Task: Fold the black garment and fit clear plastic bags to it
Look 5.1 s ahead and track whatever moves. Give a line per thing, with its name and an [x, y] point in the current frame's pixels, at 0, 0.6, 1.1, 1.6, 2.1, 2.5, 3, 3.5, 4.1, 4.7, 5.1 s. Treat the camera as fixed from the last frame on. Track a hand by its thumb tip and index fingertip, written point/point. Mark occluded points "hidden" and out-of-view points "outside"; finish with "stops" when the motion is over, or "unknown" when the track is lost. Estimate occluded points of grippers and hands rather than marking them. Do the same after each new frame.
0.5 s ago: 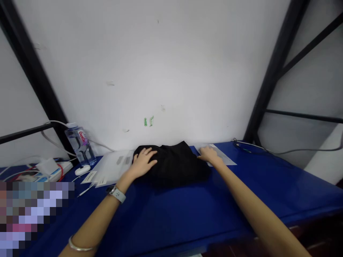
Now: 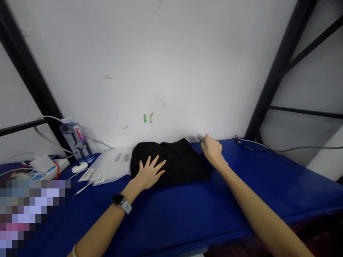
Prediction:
clear plastic bag: [206, 145] [164, 156] [159, 155] [157, 155] [167, 156] [165, 154] [169, 156] [165, 157] [159, 153] [105, 162] [108, 167]
black garment: hidden hidden hidden hidden hidden hidden hidden [175, 165] [202, 134] [191, 147] [169, 157]
left hand: [163, 171]/[165, 161] [162, 165]/[165, 157] [171, 167]/[173, 162] [169, 165]/[169, 166] [147, 155]/[148, 157] [149, 156]/[152, 157] [167, 164]/[166, 166] [164, 164]/[168, 162] [142, 144]/[140, 148] [113, 165]/[113, 164] [155, 155]/[162, 146]
right hand: [205, 142]/[205, 141] [183, 165]/[178, 161] [175, 167]/[180, 166] [175, 165]/[176, 169] [192, 163]/[194, 167] [176, 168]/[171, 167] [173, 170]/[173, 158] [178, 166]/[173, 164] [205, 136]/[205, 135] [195, 144]/[194, 143] [178, 157]/[174, 151]

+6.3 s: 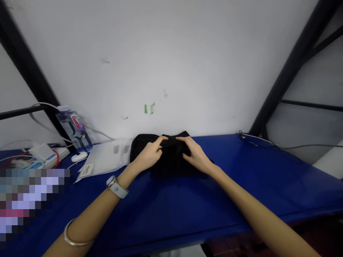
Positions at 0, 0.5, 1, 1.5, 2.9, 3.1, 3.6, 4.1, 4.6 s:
black garment: [173, 150] [168, 152] [171, 154] [160, 153] [177, 147] [170, 155] [167, 154] [168, 151] [169, 151]
left hand: [160, 151]/[169, 140] [130, 146]/[134, 136] [171, 163]/[176, 163] [124, 145]/[131, 139] [128, 115]/[128, 125] [130, 123]/[130, 123] [162, 155]/[162, 146] [159, 154]/[163, 148] [160, 153]/[163, 145]
right hand: [186, 154]/[176, 139] [193, 156]/[180, 157] [183, 168]/[182, 161] [192, 147]/[188, 148] [199, 106]/[200, 110] [191, 121]/[191, 117] [166, 154]/[166, 145] [166, 150]/[167, 142] unknown

